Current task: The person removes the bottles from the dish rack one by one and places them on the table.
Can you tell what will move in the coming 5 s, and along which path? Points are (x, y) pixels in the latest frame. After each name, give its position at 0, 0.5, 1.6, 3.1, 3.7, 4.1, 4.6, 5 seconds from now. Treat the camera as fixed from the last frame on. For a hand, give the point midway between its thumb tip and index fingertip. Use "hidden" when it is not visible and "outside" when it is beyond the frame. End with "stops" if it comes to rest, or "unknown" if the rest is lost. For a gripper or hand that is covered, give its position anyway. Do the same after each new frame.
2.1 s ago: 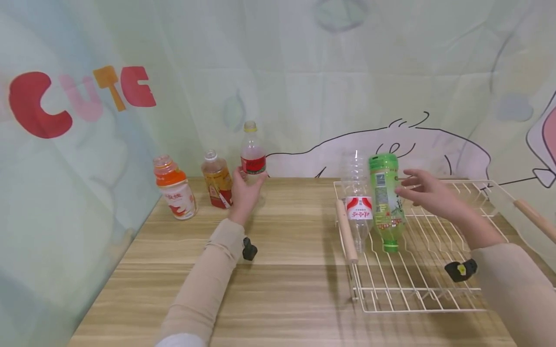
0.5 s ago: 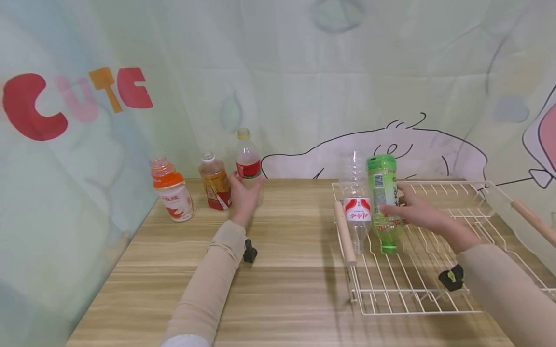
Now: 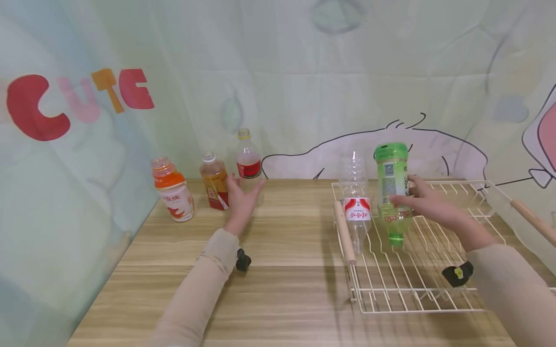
green plastic bottle: (394, 192) (401, 183) (384, 187) (358, 223) (357, 234) (357, 238) stops
left hand: (239, 176) (237, 173) (281, 186) (331, 224) (331, 229) (330, 233) (328, 233) (324, 234)
right hand: (383, 185) (392, 177) (377, 182) (342, 215) (338, 228) stops

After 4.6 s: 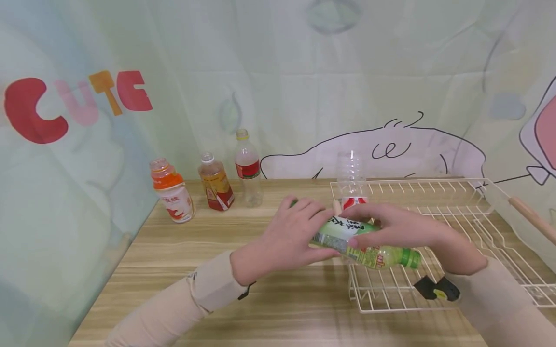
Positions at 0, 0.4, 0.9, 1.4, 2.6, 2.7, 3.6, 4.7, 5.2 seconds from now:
green plastic bottle: (353, 238) (352, 238) (345, 233) (319, 209) (201, 174) (193, 176) (182, 196) (183, 200) (183, 201)
left hand: (326, 232) (322, 233) (315, 231) (294, 214) (193, 184) (188, 186) (176, 202) stops
right hand: (333, 229) (334, 227) (336, 210) (360, 171) (357, 178) (356, 179) (353, 183) (350, 192) (347, 195)

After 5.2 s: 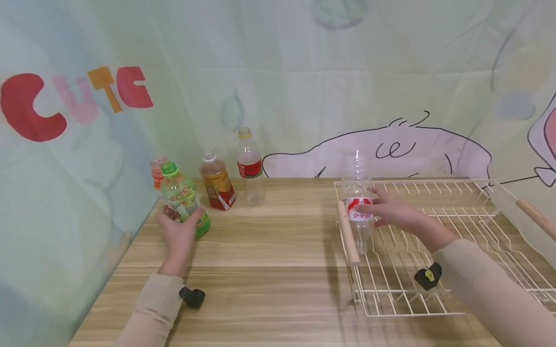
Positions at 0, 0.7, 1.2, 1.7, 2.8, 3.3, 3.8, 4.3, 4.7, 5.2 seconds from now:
clear water bottle with red and white label: (359, 203) (365, 195) (369, 185) (370, 181) hidden (371, 209) (365, 223) (361, 234) (357, 238) (354, 238)
left hand: (176, 203) (161, 190) (172, 182) (201, 179) (275, 191) (301, 203) (314, 213) (320, 226) (321, 231) (321, 233)
right hand: (350, 196) (356, 190) (361, 181) (364, 177) (358, 188) (351, 202) (343, 215) (336, 225) stops

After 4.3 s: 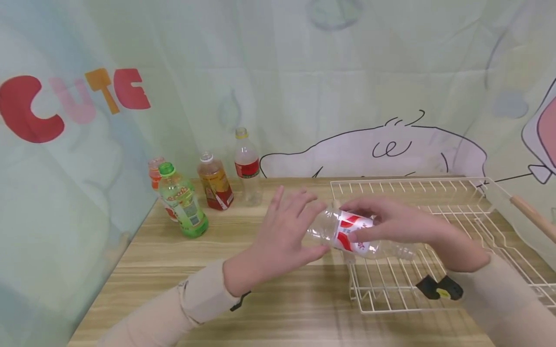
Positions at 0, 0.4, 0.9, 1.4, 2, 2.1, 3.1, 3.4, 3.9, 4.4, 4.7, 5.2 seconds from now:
clear water bottle with red and white label: (347, 231) (345, 235) (343, 235) (340, 230) (316, 209) (311, 206) (245, 177) (237, 178) (229, 183) (228, 187) stops
left hand: (316, 225) (318, 230) (318, 232) (314, 229) (291, 210) (287, 208) (232, 187) (226, 190) (221, 192) (221, 194) stops
right hand: (333, 224) (331, 226) (329, 226) (329, 218) (355, 183) (358, 181) (397, 214) (390, 224) (388, 248) (392, 265) (388, 273) (386, 288)

